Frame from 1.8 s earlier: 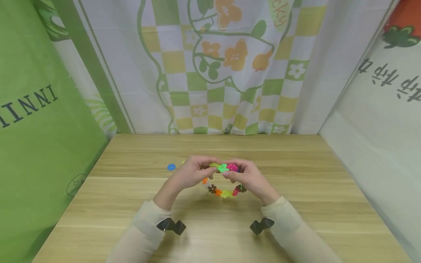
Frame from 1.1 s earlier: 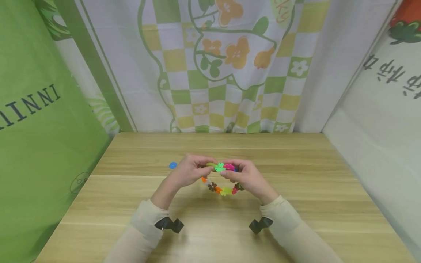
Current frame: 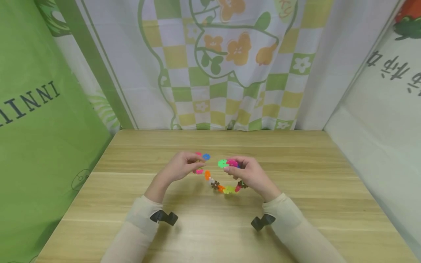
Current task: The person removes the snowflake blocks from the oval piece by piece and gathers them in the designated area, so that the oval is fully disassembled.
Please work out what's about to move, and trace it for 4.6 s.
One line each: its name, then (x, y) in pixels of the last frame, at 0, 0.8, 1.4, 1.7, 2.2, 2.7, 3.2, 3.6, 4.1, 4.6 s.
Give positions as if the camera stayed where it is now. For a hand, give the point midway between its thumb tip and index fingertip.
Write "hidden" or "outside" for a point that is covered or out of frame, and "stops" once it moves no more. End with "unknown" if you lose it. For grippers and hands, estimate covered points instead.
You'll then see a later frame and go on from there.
yellow snowflake block: (202, 169) (191, 173) hidden hidden hidden hidden hidden hidden (191, 174) (191, 174)
light green snowflake block: (222, 164) (222, 166) (218, 166) (218, 166) (218, 165) (218, 165) (218, 164) (216, 159) (207, 155) (196, 159)
left hand: (208, 164) (193, 169) (218, 164) (225, 167) (227, 168) (227, 167) (226, 169) (224, 167) (215, 156) (205, 159)

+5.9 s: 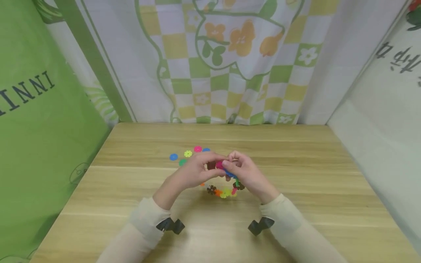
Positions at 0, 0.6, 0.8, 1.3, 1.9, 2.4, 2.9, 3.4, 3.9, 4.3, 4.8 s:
multicolored snowflake block chain: (228, 188) (231, 185) (233, 182) (234, 184) (237, 184) (238, 185) (237, 185) (237, 185) (236, 186) (237, 187) (241, 189)
pink snowflake block: (220, 164) (215, 164) (215, 166) (215, 168) (212, 165) (193, 159) (180, 171) stops
blue snowflake block: (228, 173) (223, 166) (224, 168) (223, 169) (224, 168) (226, 168) (225, 170) (225, 170) (223, 169) (225, 167) (221, 164)
blue snowflake block: (234, 177) (233, 166) (233, 168) (233, 168) (234, 167) (236, 167) (235, 168) (235, 169) (234, 168) (233, 165) (231, 162)
light green snowflake block: (237, 183) hidden hidden hidden hidden hidden hidden hidden hidden hidden (235, 167)
left hand: (230, 168) (223, 165) (221, 166) (222, 169) (220, 168) (202, 156) (186, 167) (195, 162) (230, 169) stops

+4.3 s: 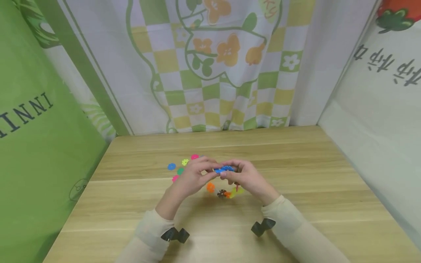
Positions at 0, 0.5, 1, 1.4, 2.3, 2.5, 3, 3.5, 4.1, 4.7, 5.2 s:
blue snowflake block: (219, 171) (216, 168) (216, 169) (216, 169) (215, 167) (215, 167) (216, 164) (216, 165) (216, 164) (205, 164) (182, 174)
blue snowflake block: (227, 169) (224, 166) (224, 168) (223, 167) (222, 165) (222, 166) (222, 162) (222, 164) (221, 163) (226, 160) (225, 162)
left hand: (224, 171) (223, 170) (224, 171) (222, 170) (220, 168) (220, 168) (221, 165) (223, 166) (220, 164) (213, 164) (191, 173)

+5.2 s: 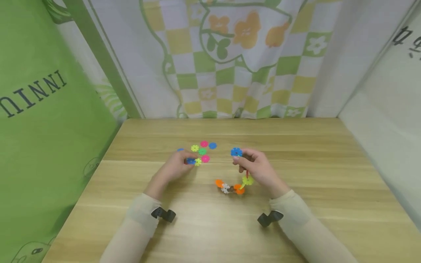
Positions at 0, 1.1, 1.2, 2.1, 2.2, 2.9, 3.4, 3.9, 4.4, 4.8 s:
blue snowflake block: (191, 161) (195, 170) hidden hidden hidden hidden hidden (194, 173) stops
blue snowflake block: (236, 152) (236, 154) (237, 155) (230, 162) (229, 163) (227, 164) (212, 156) (204, 168) stops
left hand: (200, 161) (200, 169) (202, 166) (235, 161) (235, 162) (233, 166) (222, 159) (209, 159) (210, 156) (217, 157)

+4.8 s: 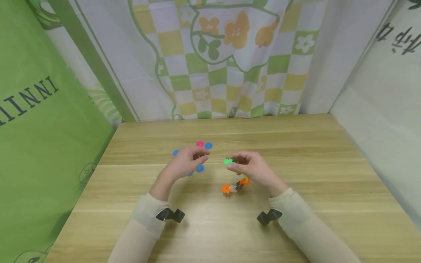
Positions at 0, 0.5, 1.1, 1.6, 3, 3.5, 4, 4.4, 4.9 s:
light green snowflake block: (228, 161) (227, 162) (227, 161) (225, 161) (221, 159) (223, 158) (220, 151) (215, 150) (212, 153)
brown snowflake block: (235, 161) (234, 161) (234, 160) (233, 159) (229, 156) (230, 157) (237, 152) stops
left hand: (212, 156) (220, 160) (228, 163) (230, 162) (230, 162) (230, 160) (227, 155) (223, 149) (219, 150)
right hand: (229, 163) (229, 163) (228, 162) (227, 161) (230, 160) (231, 160) (236, 155) stops

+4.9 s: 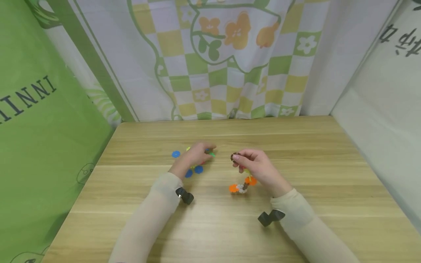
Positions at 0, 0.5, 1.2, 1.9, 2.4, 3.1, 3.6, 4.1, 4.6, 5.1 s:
multicolored snowflake block chain: (249, 180) (247, 181) (242, 181) (237, 176) (239, 176) (239, 175) (240, 175) (240, 175) (238, 175) (236, 174)
brown snowflake block: (235, 157) (231, 158) (225, 160) (221, 162) (221, 161) (215, 159) (212, 162) (211, 167) (210, 169) hidden
left hand: (218, 151) (222, 152) (233, 159) (228, 160) (229, 161) (223, 161) (220, 164) (215, 163) (215, 157) (225, 161)
right hand: (235, 159) (232, 159) (228, 160) (226, 164) (226, 163) (228, 162) (230, 162) (229, 163) (227, 162) (225, 162)

